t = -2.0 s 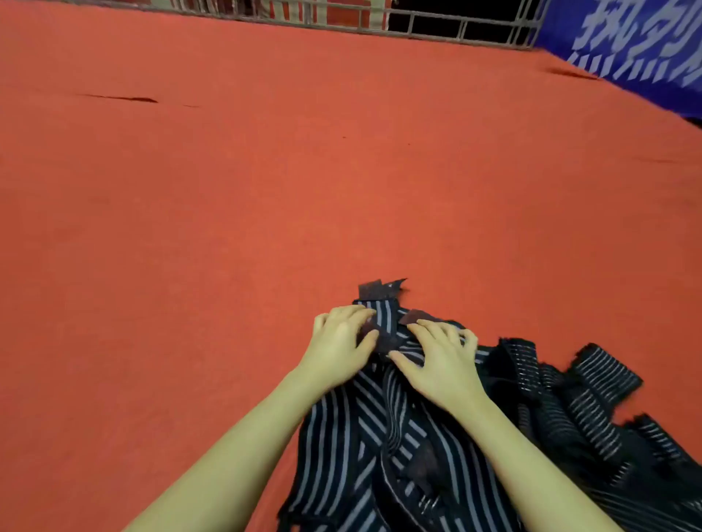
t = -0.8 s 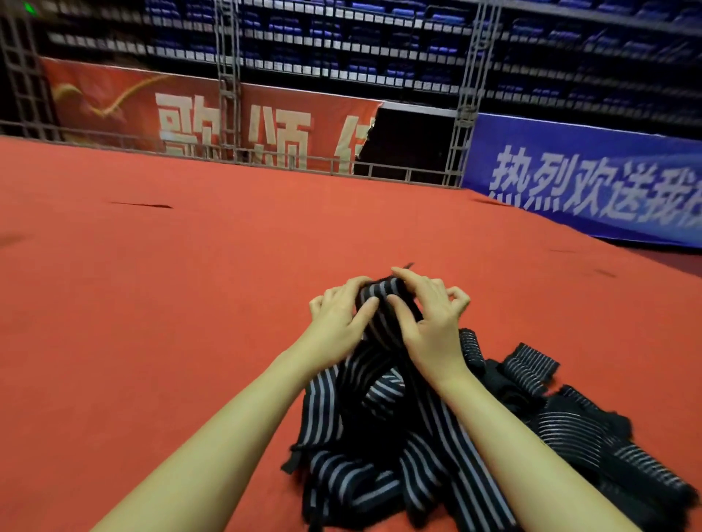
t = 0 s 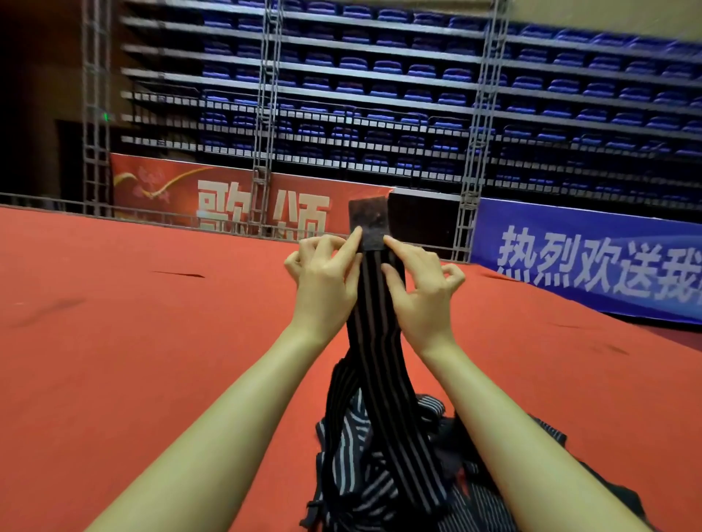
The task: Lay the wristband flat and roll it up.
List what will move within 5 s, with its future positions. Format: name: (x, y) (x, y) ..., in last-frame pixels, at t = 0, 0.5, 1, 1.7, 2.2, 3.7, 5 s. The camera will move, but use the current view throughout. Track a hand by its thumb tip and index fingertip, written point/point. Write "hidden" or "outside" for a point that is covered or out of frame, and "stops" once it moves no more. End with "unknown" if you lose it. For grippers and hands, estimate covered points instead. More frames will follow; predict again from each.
black wristband with grey stripes: (386, 373) (333, 434) (321, 470) (328, 430) (346, 442) (327, 453) (335, 500)
black wristband with grey stripes: (340, 439) (279, 467) (277, 524) (277, 524) (277, 524) outside outside
left hand: (357, 252)/(360, 227) (296, 321)/(294, 303) (279, 367)/(276, 355) (308, 400)/(309, 383) (336, 453)/(336, 431) (273, 442)/(272, 429) (264, 414)/(257, 419)
right hand: (388, 264)/(385, 236) (312, 335)/(310, 306) (287, 373)/(290, 363) (321, 426)/(327, 403) (361, 471)/(361, 436) (294, 464)/(301, 435) (292, 403)/(299, 394)

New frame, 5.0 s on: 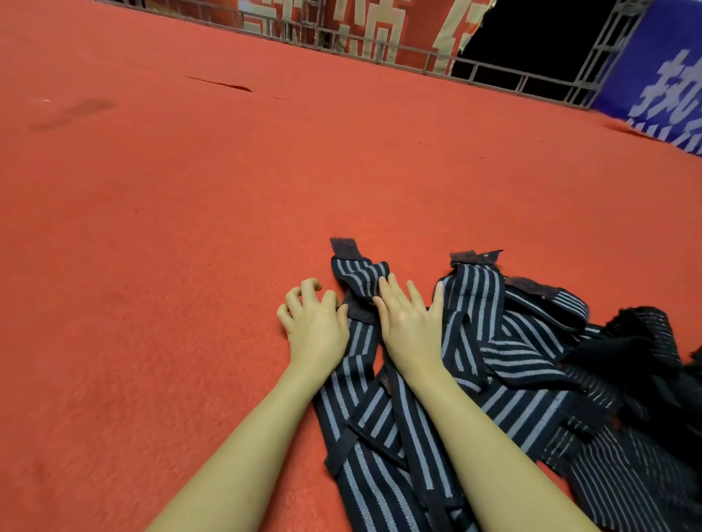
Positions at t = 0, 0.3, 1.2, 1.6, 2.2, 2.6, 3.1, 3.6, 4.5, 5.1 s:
black wristband with grey stripes: (404, 384) (403, 390) (398, 381) (402, 394) (422, 361) (422, 361) (422, 361) (422, 361) (422, 361) (393, 332)
black wristband with grey stripes: (356, 428) (357, 429) (352, 419) (352, 402) (377, 378) (328, 369) (318, 366) (321, 364) (310, 370) (297, 384)
left hand: (340, 303)/(330, 306) (339, 302)/(331, 302) (319, 299)/(314, 303) (325, 273)/(321, 276) (396, 237)/(407, 186) (322, 217)/(333, 181) (296, 250)/(294, 229) (303, 315)/(299, 290) (294, 516)/(305, 429) (374, 463)/(383, 409)
right hand: (379, 296)/(386, 283) (384, 299)/(392, 286) (400, 284)/(399, 273) (372, 303)/(361, 291) (446, 251)/(447, 242) (351, 256)/(355, 219) (305, 273)/(314, 257) (333, 318)/(324, 302) outside/(302, 528) (433, 497)/(432, 467)

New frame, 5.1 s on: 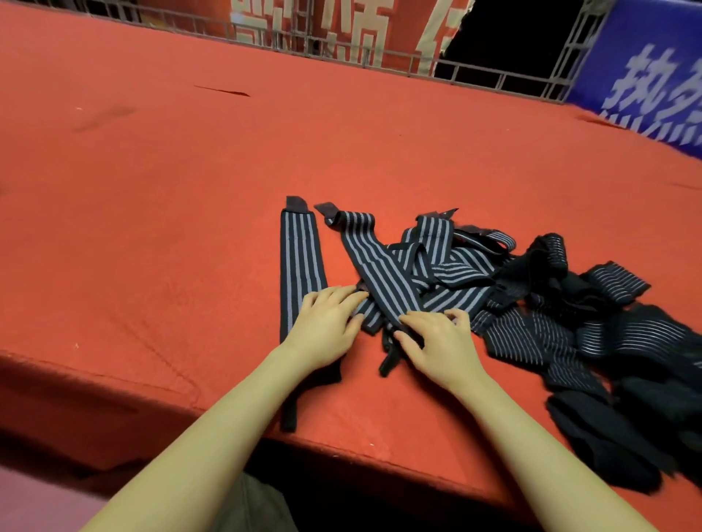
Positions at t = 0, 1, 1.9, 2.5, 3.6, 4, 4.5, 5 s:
black wristband with grey stripes: (384, 280) (396, 275) (388, 272) (408, 265) (416, 289) (399, 264) (396, 228) (398, 242)
left hand: (361, 309)/(367, 284) (374, 297)/(378, 271) (373, 298)/(376, 286) (377, 302)/(382, 289) (342, 225)/(350, 218) (346, 188)/(350, 190) (367, 146)/(369, 134) (418, 92)/(408, 94)
right hand: (398, 330)/(400, 324) (400, 304)/(429, 274) (384, 276)/(389, 253) (420, 244)/(418, 240) (355, 234)/(361, 238) (382, 196)/(382, 201) (404, 187)/(406, 189) (439, 162)/(449, 162)

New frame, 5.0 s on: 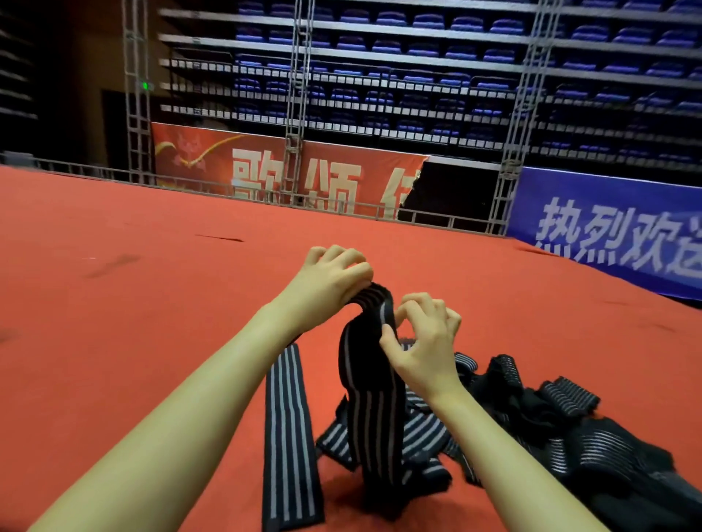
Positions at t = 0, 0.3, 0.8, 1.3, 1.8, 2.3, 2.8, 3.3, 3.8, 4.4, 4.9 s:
black wristband with grey stripes: (371, 378) (386, 429) (392, 455) (398, 439) (382, 422) (380, 433) (360, 439) (345, 455) (314, 463) (311, 490) (304, 442)
left hand: (366, 280)/(361, 279) (389, 341)/(382, 338) (374, 367)/(380, 363) (379, 339)/(374, 324) (375, 312)/(371, 305) (376, 359)/(383, 334) (362, 363)/(364, 337) (337, 383)/(343, 354) (309, 367)/(316, 335) (298, 390)/(304, 361) (287, 369)/(291, 353)
right hand: (385, 326)/(393, 325) (399, 361)/(394, 352) (418, 398)/(418, 388) (412, 354)/(406, 350) (391, 348)/(390, 334) (402, 351)/(398, 339) (370, 451)/(370, 437) (353, 481)/(350, 467) (322, 441)/(317, 432) (321, 383)/(333, 353) (300, 365)/(309, 344)

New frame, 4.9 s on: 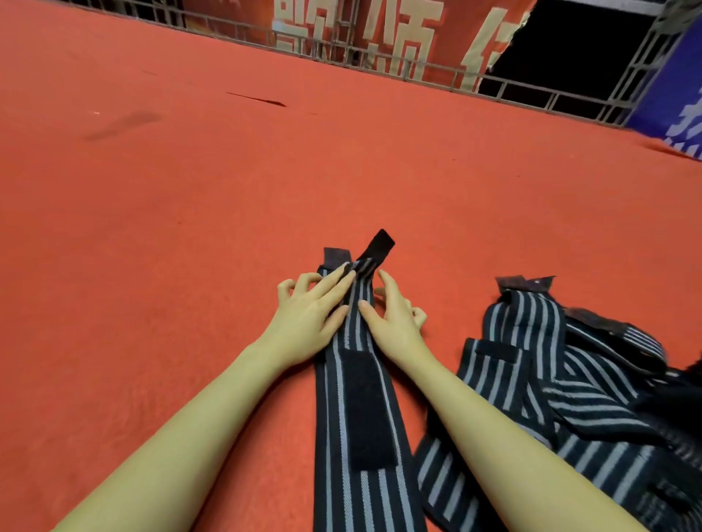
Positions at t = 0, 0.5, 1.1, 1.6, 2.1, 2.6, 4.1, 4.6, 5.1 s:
black wristband with grey stripes: (367, 411) (363, 367) (357, 365) (359, 335) (365, 331) (358, 326) (366, 337) (435, 349) (613, 369)
black wristband with grey stripes: (324, 411) (324, 411) (318, 390) (317, 373) (322, 371) (316, 370) (325, 366) (351, 330) (423, 301)
left hand: (346, 307)/(350, 279) (334, 278)/(330, 251) (324, 263)/(317, 256) (341, 236)/(339, 241) (353, 236)/(354, 242) (351, 241)/(352, 248) (369, 241)/(365, 231) (477, 198)/(480, 171) outside
right hand: (363, 298)/(377, 265) (355, 273)/(355, 253) (350, 267)/(350, 263) (363, 245)/(369, 245) (370, 225)/(389, 201) (375, 224)/(383, 214) (383, 254)/(386, 230) (504, 215)/(508, 197) outside

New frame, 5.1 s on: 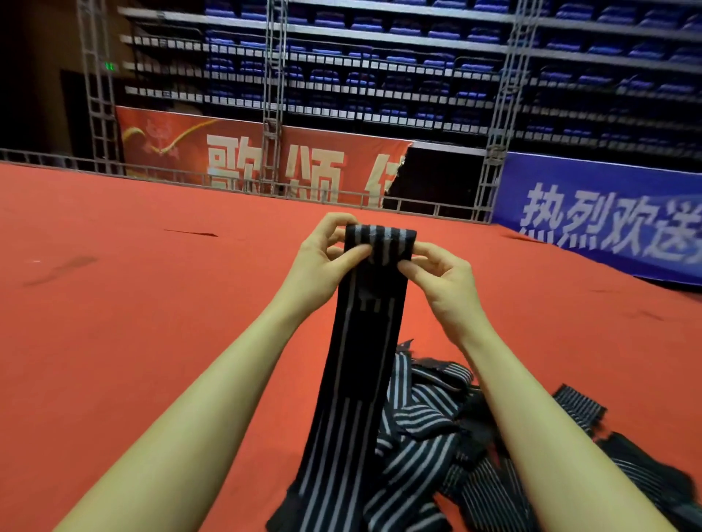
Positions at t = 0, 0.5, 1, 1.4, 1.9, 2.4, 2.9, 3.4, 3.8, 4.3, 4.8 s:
black wristband with grey stripes: (360, 367) (388, 368) (405, 387) (407, 388) (410, 387) (406, 403) (398, 399) (403, 389) (401, 394) (400, 407) (401, 413)
black wristband with grey stripes: (338, 373) (366, 373) (392, 390) (395, 391) (398, 389) (394, 405) (375, 404) (378, 394) (378, 398) (381, 412) (377, 419)
left hand: (368, 244)/(363, 227) (411, 253)/(412, 236) (412, 292)/(418, 278) (419, 306)/(413, 269) (418, 307)/(417, 272) (401, 323)/(408, 303) (409, 338)/(404, 301) (398, 329)/(397, 291) (397, 345)/(401, 320) (407, 351)/(393, 331) (396, 380)/(404, 330)
right hand: (397, 264)/(392, 245) (471, 238)/(426, 249) (443, 299)/(437, 272) (445, 314)/(450, 271) (442, 313)/(453, 272) (448, 318)/(433, 306) (438, 342)/(437, 311) (441, 325)/(430, 308) (439, 316)/(414, 326) (431, 357)/(421, 336) (427, 365)/(414, 342)

